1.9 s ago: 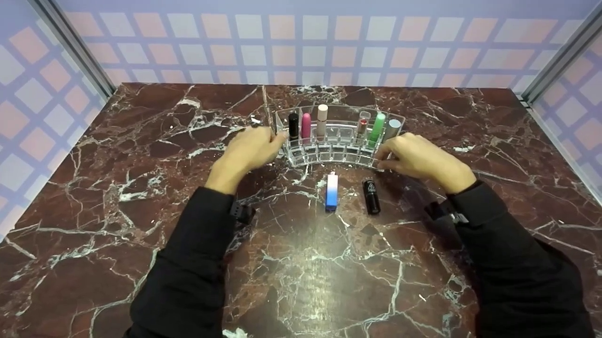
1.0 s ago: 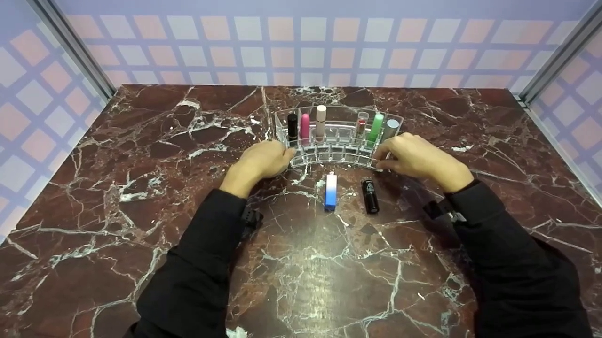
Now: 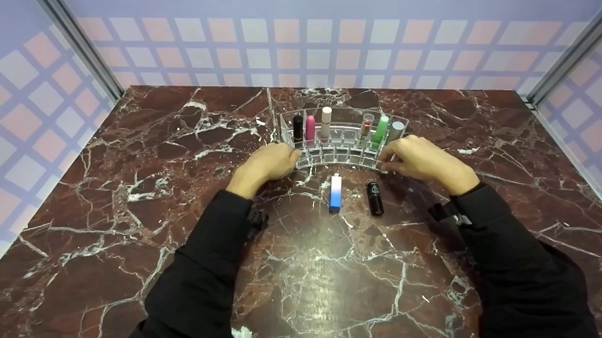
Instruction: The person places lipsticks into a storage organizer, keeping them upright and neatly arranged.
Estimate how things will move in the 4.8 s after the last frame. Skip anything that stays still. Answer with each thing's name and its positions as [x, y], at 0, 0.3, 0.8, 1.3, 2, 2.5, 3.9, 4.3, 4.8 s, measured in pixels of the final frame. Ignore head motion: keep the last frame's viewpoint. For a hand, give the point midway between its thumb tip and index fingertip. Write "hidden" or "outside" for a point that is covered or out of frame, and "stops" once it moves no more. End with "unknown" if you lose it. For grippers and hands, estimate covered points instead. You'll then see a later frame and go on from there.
black lipstick tube: [375, 199] [375, 199] [375, 199] [375, 199] [375, 199] [377, 199] [374, 200] [371, 200] [363, 179]
right hand: [377, 164] [377, 164] [378, 164] [377, 162] [367, 177] [371, 180] [373, 185] [372, 186] [365, 169]

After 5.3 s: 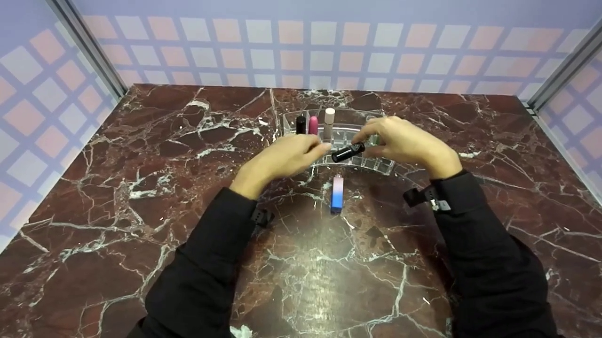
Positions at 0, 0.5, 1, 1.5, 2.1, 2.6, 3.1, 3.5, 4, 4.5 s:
left hand: [321, 150] [323, 159] [325, 151] [326, 148] [327, 148] [327, 150] [330, 161] [335, 170] [341, 175] [339, 175]
right hand: [356, 148] [349, 148] [348, 143] [354, 135] [355, 136] [356, 135] [356, 136] [356, 137] [355, 138] [352, 141]

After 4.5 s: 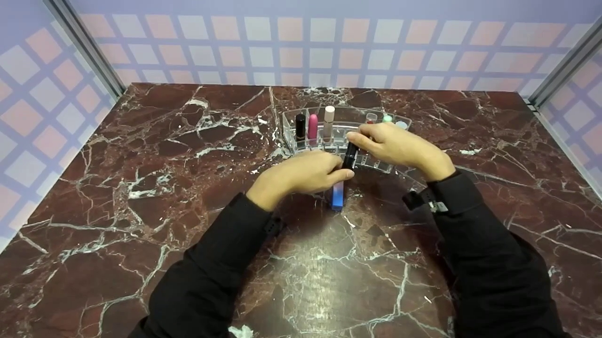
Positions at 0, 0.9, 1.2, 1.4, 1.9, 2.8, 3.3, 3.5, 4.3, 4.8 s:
black lipstick tube: [350, 156] [353, 158] [353, 158] [352, 158] [352, 157] [355, 147] [357, 129] [357, 126] [355, 130] [353, 133]
left hand: [340, 174] [343, 177] [343, 177] [343, 177] [343, 177] [328, 161] [300, 147] [297, 148] [292, 151] [292, 154]
right hand: [352, 140] [352, 140] [352, 140] [351, 141] [351, 140] [353, 126] [357, 112] [357, 110] [355, 114] [354, 118]

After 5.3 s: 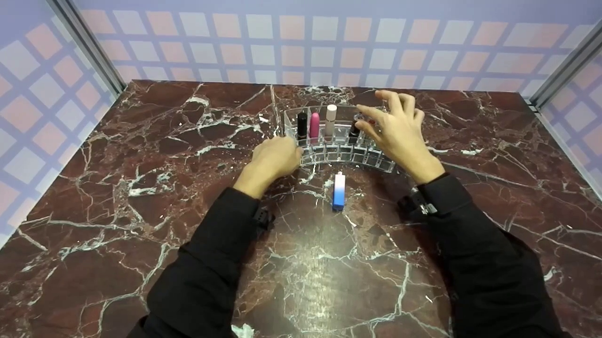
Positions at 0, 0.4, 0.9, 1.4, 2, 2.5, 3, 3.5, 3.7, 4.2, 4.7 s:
right hand: [354, 113] [357, 114] [372, 99] [387, 98] [410, 122] [398, 145] [394, 156] [391, 162] stops

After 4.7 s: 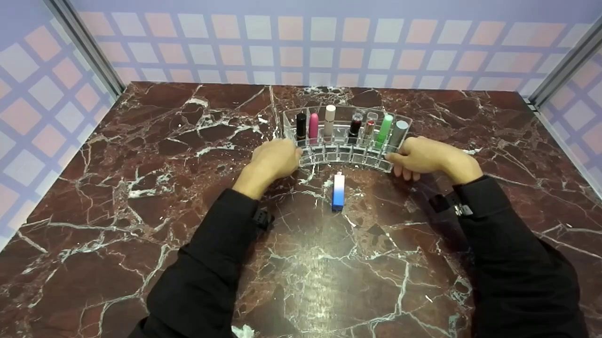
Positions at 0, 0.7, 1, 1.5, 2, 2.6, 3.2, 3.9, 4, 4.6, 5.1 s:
blue and pink gradient lipstick: [338, 192] [338, 192] [338, 192] [338, 192] [338, 193] [329, 197] [315, 191] [315, 194] [316, 192] [331, 170] [343, 152]
left hand: [293, 154] [307, 156] [321, 162] [328, 176] [330, 179] [323, 183] [311, 176] [305, 175] [306, 173] [321, 150] [327, 135]
right hand: [389, 163] [389, 163] [389, 163] [389, 163] [389, 164] [389, 164] [389, 164] [389, 163] [389, 163] [387, 160] [366, 170]

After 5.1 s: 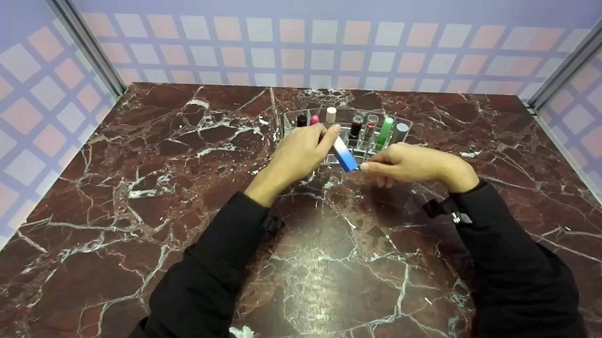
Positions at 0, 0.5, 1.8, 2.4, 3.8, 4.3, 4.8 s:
blue and pink gradient lipstick: [343, 154] [355, 157] [360, 162] [360, 166] [354, 148] [350, 124] [343, 131]
left hand: [327, 137] [340, 138] [350, 144] [351, 149] [355, 126] [350, 97] [337, 109]
right hand: [366, 172] [362, 181] [363, 188] [363, 193] [354, 177] [358, 176] [368, 170]

